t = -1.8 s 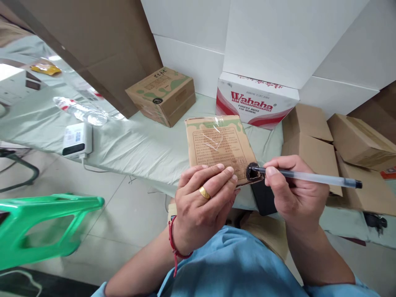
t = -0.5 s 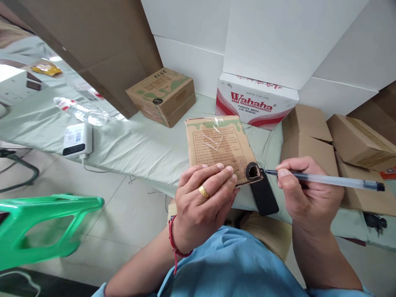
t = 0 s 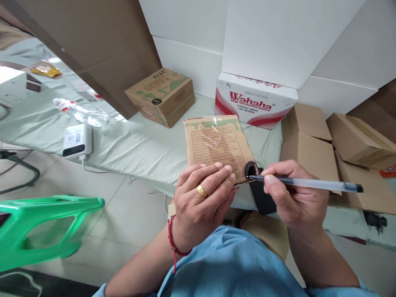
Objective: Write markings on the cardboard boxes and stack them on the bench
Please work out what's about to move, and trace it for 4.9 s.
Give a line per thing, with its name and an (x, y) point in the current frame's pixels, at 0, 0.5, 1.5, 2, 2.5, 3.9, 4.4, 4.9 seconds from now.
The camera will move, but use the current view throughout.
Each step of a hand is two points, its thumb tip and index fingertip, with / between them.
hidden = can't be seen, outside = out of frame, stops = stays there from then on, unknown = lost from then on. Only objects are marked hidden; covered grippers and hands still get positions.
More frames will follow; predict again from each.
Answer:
large green-printed coconut carton: hidden (222, 150) (242, 154) (238, 183) (243, 192) (164, 153) (157, 161) (146, 134)
pen: (306, 183) (339, 184) (299, 202) stops
black smartphone: (262, 196) (262, 196) (262, 185) (277, 193) (277, 230) (261, 197) (263, 188) (263, 188)
left hand: (233, 185)/(239, 182) (232, 187)/(237, 183) (231, 185)/(239, 182) (233, 187)/(237, 184) (232, 192)/(236, 188) (132, 184)/(118, 182) (179, 208)/(150, 192) (148, 183)/(110, 170)
right hand: (266, 176)/(262, 182) (305, 181)/(304, 187) (254, 195)/(269, 187) (267, 201)/(280, 188) (244, 230)/(285, 208) (241, 174)/(248, 162) (205, 142)/(199, 155) (201, 204)/(196, 197)

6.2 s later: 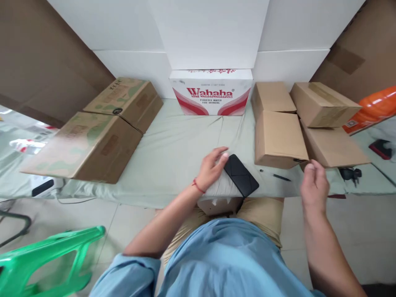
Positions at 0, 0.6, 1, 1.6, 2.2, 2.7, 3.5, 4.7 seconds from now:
plain brown cardboard box: (280, 139) (232, 125) (181, 169) (179, 173) (174, 181) (185, 192) (193, 192) (175, 175)
left hand: (227, 153)/(229, 148) (206, 161)/(201, 142) (166, 211)/(168, 200) (155, 202)/(155, 185) (164, 211)/(163, 191) unknown
right hand: (308, 166)/(309, 160) (261, 182)/(266, 159) (223, 183)/(213, 183) (208, 199)/(204, 185) (209, 198)/(205, 178) (222, 189)/(218, 169) (222, 194)/(214, 176) (275, 168)/(275, 161)

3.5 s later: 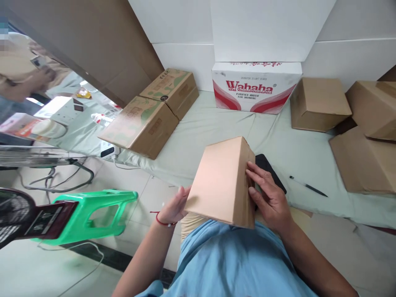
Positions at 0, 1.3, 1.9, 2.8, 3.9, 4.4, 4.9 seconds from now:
pen: (309, 186) (309, 186) (333, 168) (256, 158) (265, 176) (311, 177) (320, 174)
plain brown cardboard box: (223, 181) (209, 161) (210, 162) (206, 169) (203, 173) (204, 157) (216, 161)
left hand: (183, 188)/(204, 188) (205, 198)/(196, 167) (226, 179)/(230, 172) (224, 186)/(228, 179) (221, 189)/(228, 184) (220, 188)/(228, 164) (206, 186)/(206, 146)
right hand: (249, 190)/(245, 171) (308, 178)/(309, 170) (318, 172)/(327, 173) (237, 152)/(230, 152) (237, 165)/(231, 163) (303, 169)/(316, 182) (263, 185)/(277, 172)

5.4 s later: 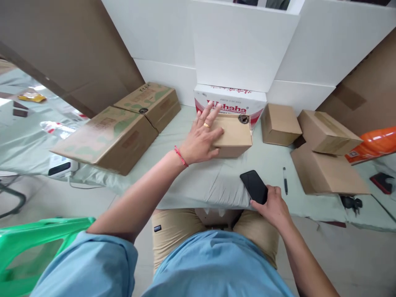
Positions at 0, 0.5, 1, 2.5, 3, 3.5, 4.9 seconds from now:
black smartphone: (255, 187) (268, 150) (259, 149) (257, 178) (251, 174) stops
plain brown cardboard box: (228, 134) (227, 136) (222, 135) hidden (177, 110) stops
plain brown cardboard box: (280, 124) (280, 124) (280, 124) (280, 124) (280, 124) (281, 122) (202, 178)
left hand: (222, 151)/(225, 137) (225, 152)/(240, 140) (230, 157)/(238, 146) unknown
right hand: (254, 198)/(264, 187) (251, 169)/(281, 150) (240, 161)/(268, 145) (257, 196)/(258, 191) (273, 154)/(297, 145) (267, 130)/(298, 124) (225, 194)/(223, 190)

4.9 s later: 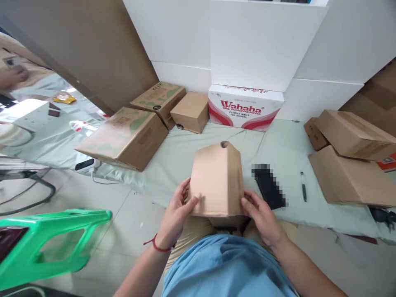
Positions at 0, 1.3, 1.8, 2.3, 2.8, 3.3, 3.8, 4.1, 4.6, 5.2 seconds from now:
pen: (303, 186) (303, 186) (303, 186) (303, 186) (303, 186) (303, 186) (303, 186) (303, 186) (303, 186) (294, 173)
plain brown cardboard box: (217, 180) (262, 174) (204, 203) (209, 198) (231, 189) (227, 183) (236, 199) (231, 199) (221, 191) (219, 185)

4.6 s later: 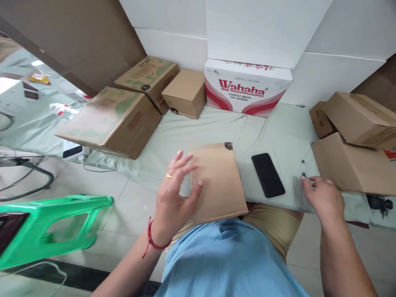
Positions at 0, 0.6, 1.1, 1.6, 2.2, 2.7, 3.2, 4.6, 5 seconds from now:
pen: (304, 171) (298, 162) (249, 145) (246, 146) (246, 145) (247, 148) (249, 148) (320, 188) (320, 188)
black smartphone: (268, 175) (268, 175) (268, 175) (268, 175) (268, 175) (268, 175) (268, 175) (264, 170) (262, 163)
plain brown cardboard box: (215, 181) (216, 177) (219, 178) (219, 179) (219, 179) (219, 180) (219, 180) (220, 169) (221, 171)
left hand: (204, 182)/(199, 168) (248, 224)/(241, 174) (246, 221)/(240, 172) (245, 219)/(239, 173) (245, 219)/(239, 172) (244, 220)/(239, 173) (245, 220)/(239, 174) (237, 212)/(245, 184) (237, 212)/(246, 184)
right hand: (301, 178)/(307, 180) (279, 158)/(284, 159) (233, 143)/(233, 145) (234, 146)/(233, 148) (234, 144)/(235, 145) (236, 145)/(236, 147) (240, 146)/(239, 149) (258, 180)/(274, 172) (250, 173)/(271, 159)

